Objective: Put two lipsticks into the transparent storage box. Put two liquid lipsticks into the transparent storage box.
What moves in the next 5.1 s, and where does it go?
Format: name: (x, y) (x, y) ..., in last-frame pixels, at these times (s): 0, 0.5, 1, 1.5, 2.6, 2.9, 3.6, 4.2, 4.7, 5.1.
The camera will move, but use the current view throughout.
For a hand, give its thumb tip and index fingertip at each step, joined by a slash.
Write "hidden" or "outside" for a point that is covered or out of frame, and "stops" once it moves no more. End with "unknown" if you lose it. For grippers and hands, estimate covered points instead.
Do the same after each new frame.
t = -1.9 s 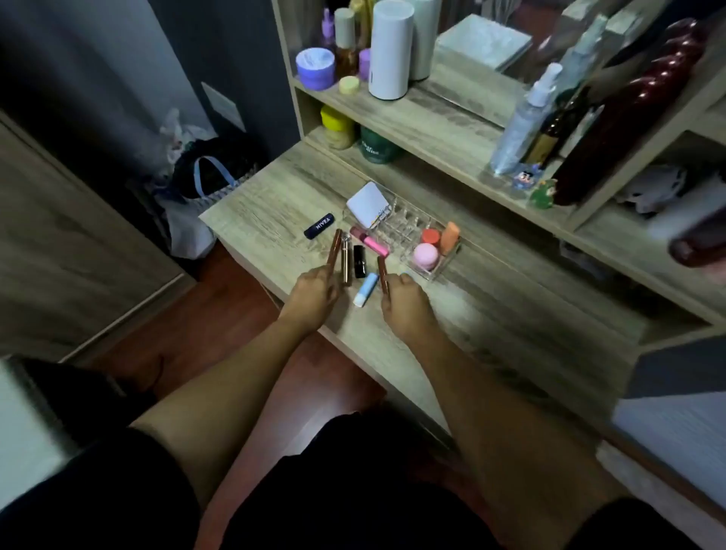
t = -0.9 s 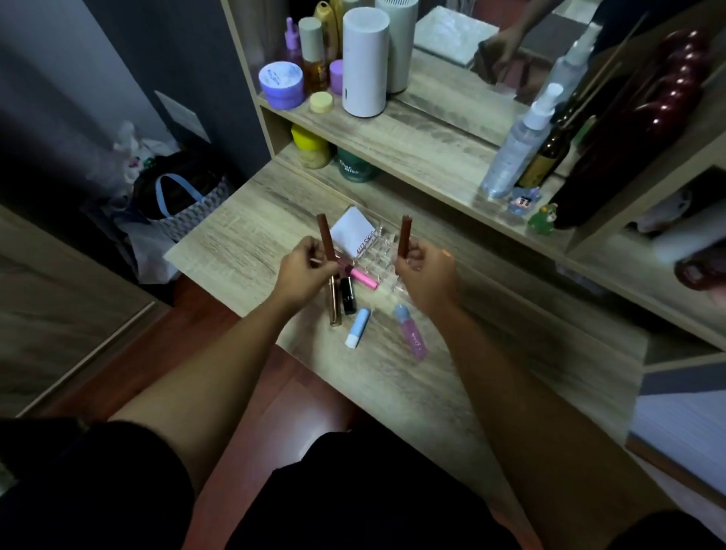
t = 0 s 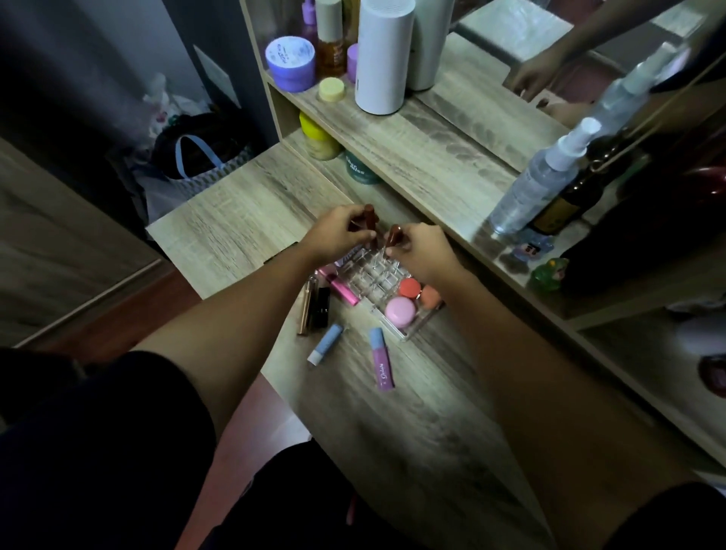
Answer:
slim brown lipstick: (370, 220) (375, 228) (372, 235) stops
navy Nivea lip balm: hidden hidden hidden (285, 256) (324, 245) (352, 245) (362, 251) stops
purple lip tint with blue cap: (381, 357) (381, 357) (381, 357) (380, 343) (400, 283) (410, 259) (403, 260) stops
light blue and white lip balm: (324, 344) (324, 344) (324, 344) (324, 344) (324, 344) (324, 344) (324, 344) (324, 344) (324, 344) (361, 343)
left hand: (373, 237)/(375, 220) (370, 247)/(374, 229) (351, 253)/(352, 229) (275, 275)/(276, 253) (332, 256)/(328, 245) (356, 258)/(352, 241) (359, 264)/(359, 246) (345, 258)/(347, 238) (324, 301)/(324, 291) (335, 314)/(329, 298)
right hand: (391, 251)/(389, 241) (390, 257)/(392, 246) (391, 272)/(403, 257) (375, 353)/(372, 323) (395, 283)/(411, 261) (412, 260)/(424, 243) (406, 264)/(407, 254) (407, 263)/(414, 245) (318, 340)/(342, 343) (356, 345)/(365, 339)

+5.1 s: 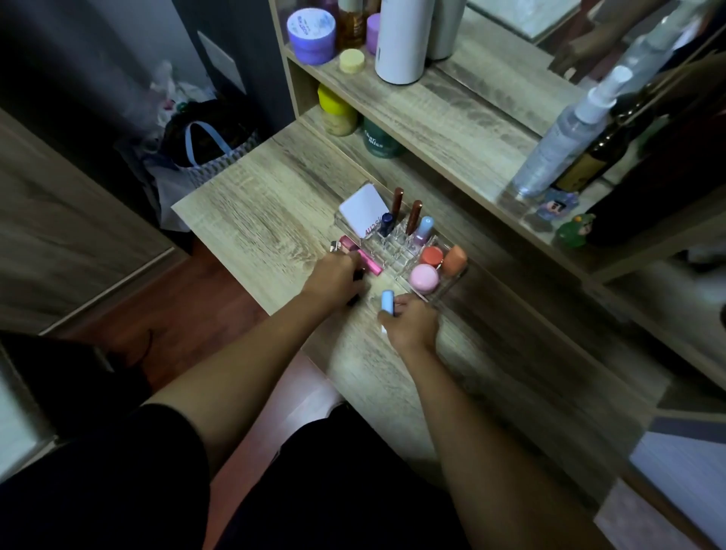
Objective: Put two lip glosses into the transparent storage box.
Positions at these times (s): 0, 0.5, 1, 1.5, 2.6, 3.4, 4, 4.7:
black lipstick: (356, 284) (375, 245) (392, 228) (394, 231) (400, 235) stops
light blue and white lip balm: (387, 310) (412, 262) (417, 244) (414, 246) stops
gold lip gloss tube: (332, 252) (332, 252) (332, 252) (332, 252) (329, 266) (318, 237) (357, 208) (366, 210)
pink lip gloss: (362, 255) (362, 255) (362, 255) hidden (355, 249) (368, 264) (387, 235) (381, 230)
left hand: (361, 282)/(354, 268) (378, 248)/(369, 236) (394, 238)/(385, 222) (394, 241)/(391, 225) (333, 259)/(325, 256) (327, 250)/(321, 247) (361, 234)/(360, 224) (362, 237)/(371, 222)
right hand: (382, 312)/(391, 306) (405, 269)/(417, 254) (411, 254)/(420, 241) (413, 256)/(418, 243) (368, 269)/(368, 254) (370, 283)/(376, 266) (386, 250)/(393, 237) (381, 252)/(386, 243)

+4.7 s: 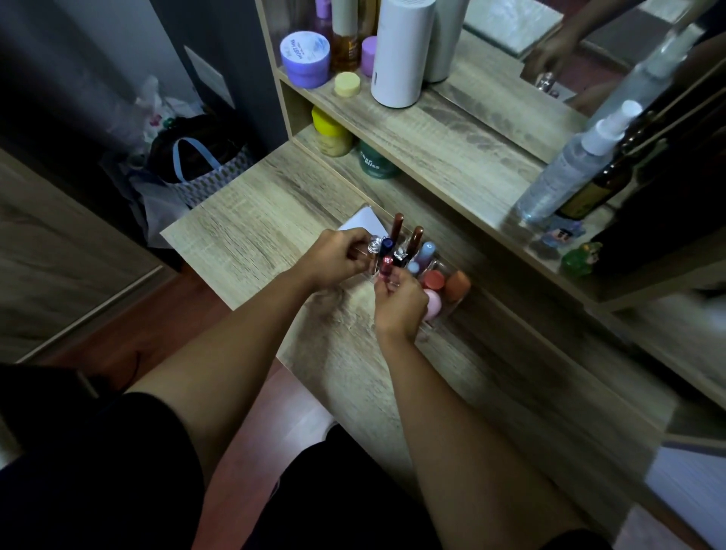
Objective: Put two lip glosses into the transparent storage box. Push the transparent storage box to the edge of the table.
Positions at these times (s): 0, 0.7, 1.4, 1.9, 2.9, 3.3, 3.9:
gold lip gloss tube: (373, 253) (390, 275) stops
pink lip gloss: (387, 269) (403, 293) stops
transparent storage box: (403, 268) (400, 267) (401, 266) (415, 290) (533, 389) (564, 397) (565, 385)
left hand: (362, 263)/(370, 248) (326, 248)/(314, 227) (333, 264)/(344, 234) (346, 289)/(360, 255) (463, 393)/(469, 343) (485, 400)/(496, 352) (479, 384)/(495, 342)
right hand: (381, 278)/(386, 268) (397, 308)/(449, 305) (412, 316)/(460, 301) (432, 342)/(485, 322) (542, 443)/(596, 428) (576, 453)/(632, 433) (582, 442)/(618, 421)

